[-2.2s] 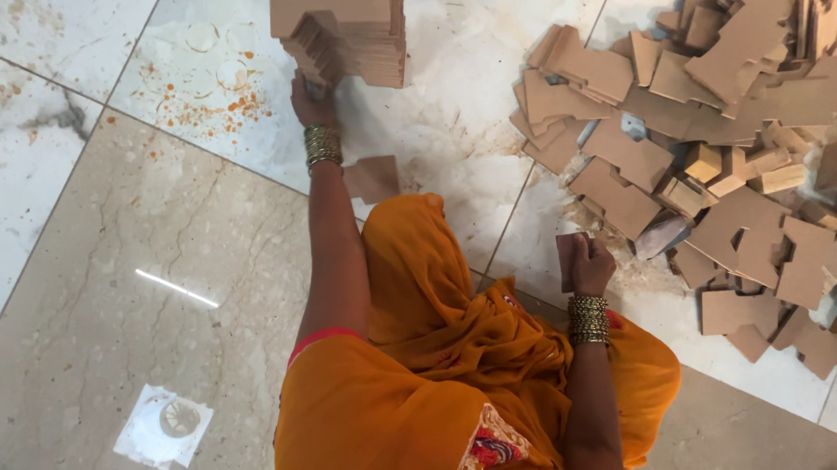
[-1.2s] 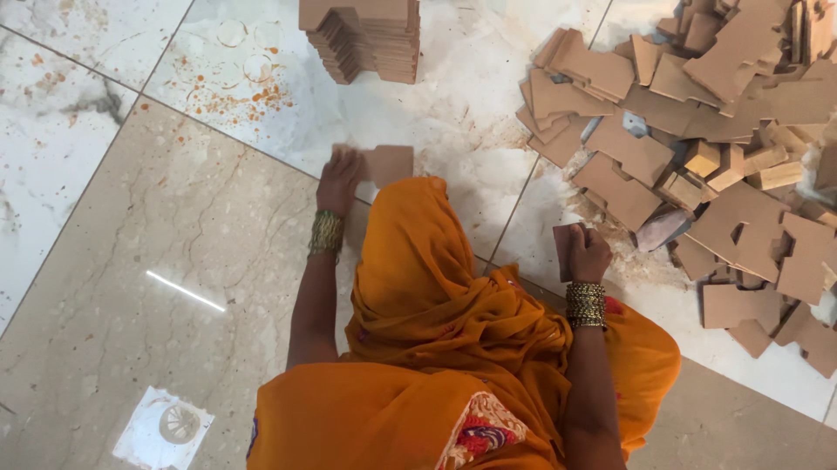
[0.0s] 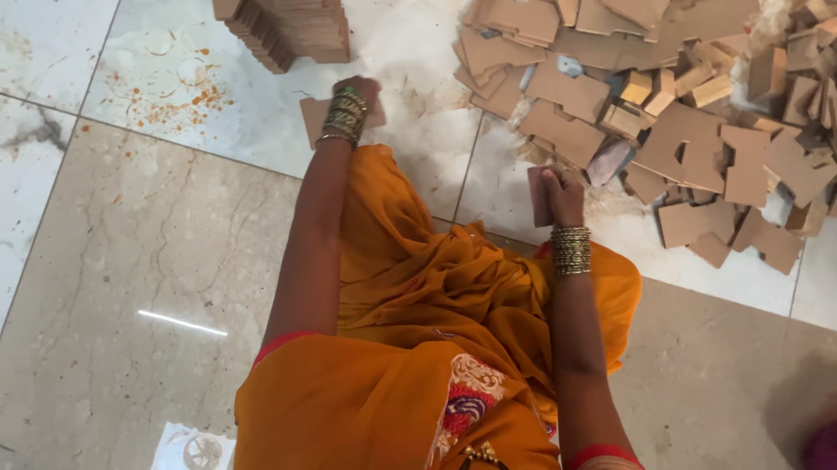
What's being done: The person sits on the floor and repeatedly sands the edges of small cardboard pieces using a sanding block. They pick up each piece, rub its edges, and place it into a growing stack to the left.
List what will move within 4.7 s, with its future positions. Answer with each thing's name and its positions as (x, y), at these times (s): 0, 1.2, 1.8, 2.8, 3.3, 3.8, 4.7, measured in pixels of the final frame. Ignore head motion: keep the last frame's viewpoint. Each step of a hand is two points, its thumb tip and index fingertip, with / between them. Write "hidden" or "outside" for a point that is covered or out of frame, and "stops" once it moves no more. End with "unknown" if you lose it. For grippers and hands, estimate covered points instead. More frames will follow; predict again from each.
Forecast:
dark sanding block: (540, 196) (322, 147) (379, 153) (590, 183) (566, 165) (587, 152) (536, 158)
notched cardboard piece: (340, 115) (341, 162) (360, 136) stops
notched cardboard piece: (562, 132) (562, 132) (562, 132) (562, 132) (562, 132) (556, 127) (510, 147)
left hand: (376, 117)/(377, 93) (359, 210)/(356, 184) (360, 210)/(361, 184) (387, 83)/(378, 68) (474, 170)/(467, 157) (480, 170)/(484, 142) (502, 164)/(493, 137)
right hand: (543, 170)/(546, 172) (316, 137)/(331, 136) (381, 135)/(388, 125) (592, 156)/(601, 161) (565, 142)/(584, 152) (588, 141)/(601, 152) (533, 158)/(548, 163)

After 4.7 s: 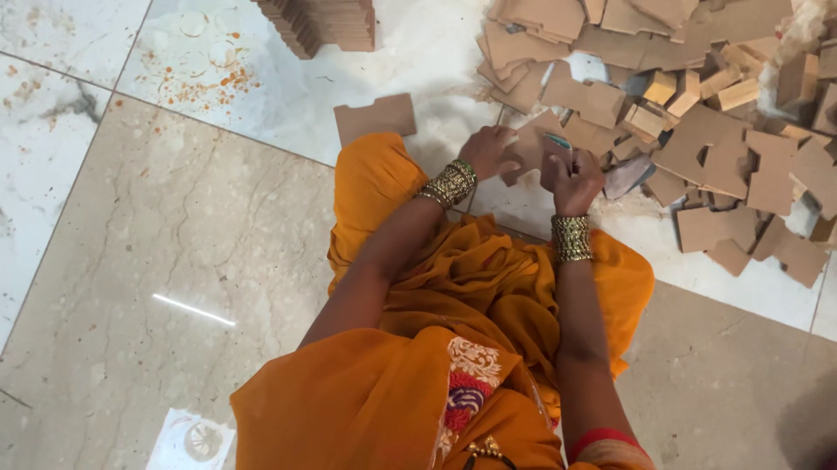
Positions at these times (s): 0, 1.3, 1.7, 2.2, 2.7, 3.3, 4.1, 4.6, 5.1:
dark sanding block: (556, 157) (519, 191) (530, 186) (533, 189) (554, 176) (548, 182) (606, 179) (599, 173) (681, 214)
notched cardboard piece: (531, 145) (522, 138) (530, 145) (530, 153) (524, 179) (521, 180) (532, 177) (545, 170) (637, 199)
left hand: (521, 162)/(514, 134) (526, 145)/(519, 142) (524, 140)/(521, 151) (526, 154)/(524, 158) (530, 165)/(522, 193) (525, 173)/(519, 192) (529, 172)/(519, 193) (548, 155)/(536, 189) (641, 181)/(624, 200)
right hand: (553, 157)/(568, 162) (523, 166)/(522, 170) (531, 163)/(529, 168) (532, 167)/(532, 170) (554, 156)/(562, 158) (550, 156)/(554, 159) (614, 148)/(623, 165) (612, 138)/(622, 156) (715, 182)/(709, 217)

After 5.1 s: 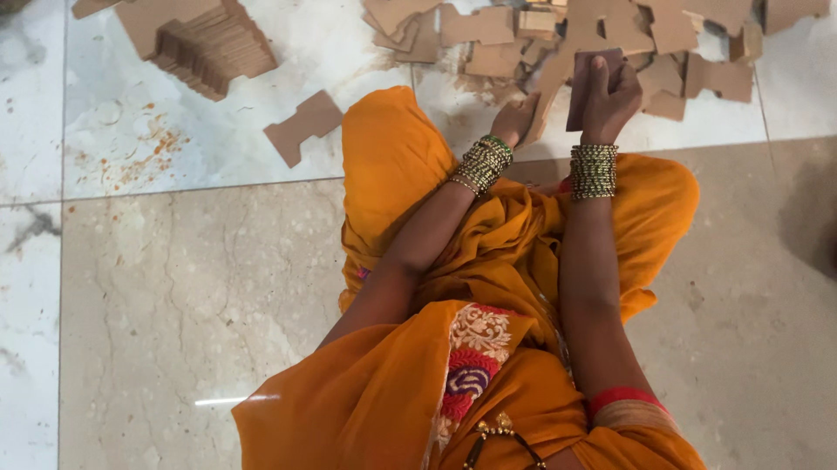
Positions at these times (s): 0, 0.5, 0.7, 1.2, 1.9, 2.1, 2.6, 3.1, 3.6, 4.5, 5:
tall stack of cardboard pieces: (199, 39) (199, 39) (199, 39) (199, 39) (199, 39) (189, 28) (236, 41) (287, 12) outside (293, 4) outside
dark sanding block: (588, 87) (574, 108) (552, 122) (511, 150) (524, 192) (523, 202) (521, 207) (512, 203) (506, 189) (518, 214) (516, 207)
notched cardboard piece: (545, 91) (542, 104) (523, 119) (502, 109) (478, 139) stops
left hand: (547, 78)/(545, 104) (550, 102)/(547, 115) (522, 116)/(518, 145) (488, 133)/(484, 133) (136, 134)/(152, 103) (143, 103)/(168, 79) (218, 93)/(231, 82) (265, 58)/(275, 47) (267, 35)/(254, 41) (271, 54)/(276, 63) (289, 27)/(298, 26)
right hand: (601, 46)/(612, 79) (583, 72)/(593, 98) (555, 87)/(560, 105) (509, 130)/(508, 129) (509, 170)/(518, 174) (512, 186)/(524, 192) (511, 192)/(524, 199) (502, 187)/(516, 194) (492, 171)/(508, 178) (507, 199)/(524, 205) (506, 191)/(517, 196)

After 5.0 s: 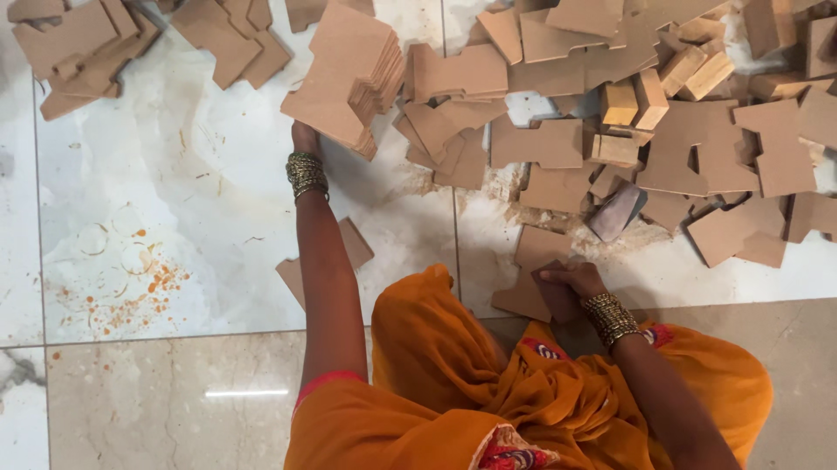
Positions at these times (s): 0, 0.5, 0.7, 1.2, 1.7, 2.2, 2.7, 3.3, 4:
tall stack of cardboard pieces: (345, 81) (358, 79) (359, 79) (374, 141) stops
dark sanding block: (556, 292) (553, 289) (548, 280) (543, 259) (546, 256) (583, 252) (567, 256) (580, 258) (577, 265)
notched cardboard piece: (324, 262) (324, 262) (324, 262) (326, 248) (355, 214) stops
notched cardboard piece: (534, 272) (534, 272) (534, 272) (534, 272) (534, 272) (586, 227) (530, 198) (560, 224) (560, 234)
left hand: (303, 98)/(313, 90) (290, 96)/(312, 78) (278, 105)/(295, 72) (336, 237)/(295, 211) (365, 218)/(357, 197) (565, 211)/(552, 205) (519, 186)/(509, 202) (549, 210)/(532, 228) (553, 222)/(539, 232)
right hand: (545, 274)/(557, 278) (540, 271)/(550, 273) (534, 262)/(547, 265) (520, 239)/(543, 242) (523, 235)/(545, 234) (578, 228)/(590, 239) (569, 225)/(557, 235) (588, 228)/(589, 238) (580, 238)/(578, 245)

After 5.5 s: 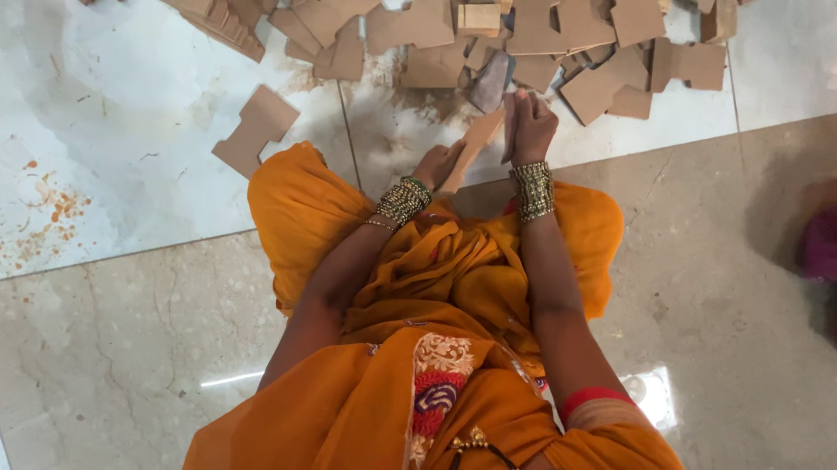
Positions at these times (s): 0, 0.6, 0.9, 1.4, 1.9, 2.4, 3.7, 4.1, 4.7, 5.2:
dark sanding block: (511, 127) (483, 147) (481, 145) (466, 172) (519, 128) (465, 163) (481, 143) (462, 175) (465, 173) (475, 163)
notched cardboard piece: (472, 149) (453, 161) (450, 160) (461, 130) (466, 141) (448, 134) (456, 168) (445, 153) (446, 159) (452, 167)
left hand: (465, 136)/(457, 168) (462, 146)/(460, 169) (459, 142)/(456, 168) (454, 127)/(453, 155) (462, 131)/(458, 165) (453, 118)/(446, 122) (458, 126)/(447, 149) (443, 116)/(438, 133) (443, 121)/(436, 134) (450, 127)/(439, 143)
right hand: (516, 95)/(511, 116) (497, 109)/(494, 123) (492, 111)/(490, 116) (460, 140)/(462, 151) (530, 92)/(530, 105) (465, 127)/(461, 119) (482, 108)/(490, 134) (465, 140)/(474, 160) (471, 137)/(475, 157) (480, 127)/(482, 152)

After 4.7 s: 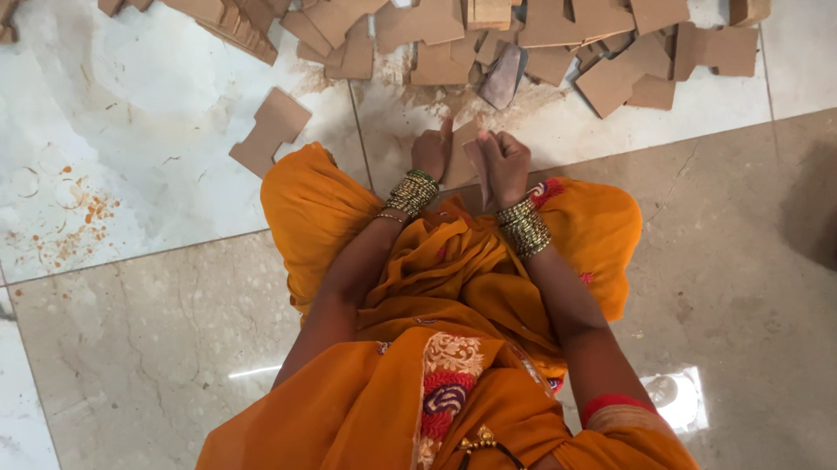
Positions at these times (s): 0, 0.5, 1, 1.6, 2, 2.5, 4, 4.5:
dark sanding block: (479, 170) (489, 159) (495, 155) (483, 147) (466, 149) (467, 150) (511, 114) (500, 124)
notched cardboard piece: (460, 155) (467, 163) (469, 159) (455, 127) (463, 123) (462, 131) (471, 136) (474, 133)
left hand: (456, 117)/(450, 130) (463, 123)/(453, 139) (469, 118)/(465, 135) (450, 100)/(461, 127) (461, 112)/(460, 120) (460, 112)/(463, 141) (467, 115)/(464, 142) (469, 114)/(470, 148)
right hand: (485, 132)/(488, 153) (493, 122)/(496, 148) (498, 115)/(486, 139) (483, 117)/(487, 142) (467, 121)/(478, 143) (470, 123)/(481, 148) (509, 108)/(516, 106) (503, 107)/(506, 106)

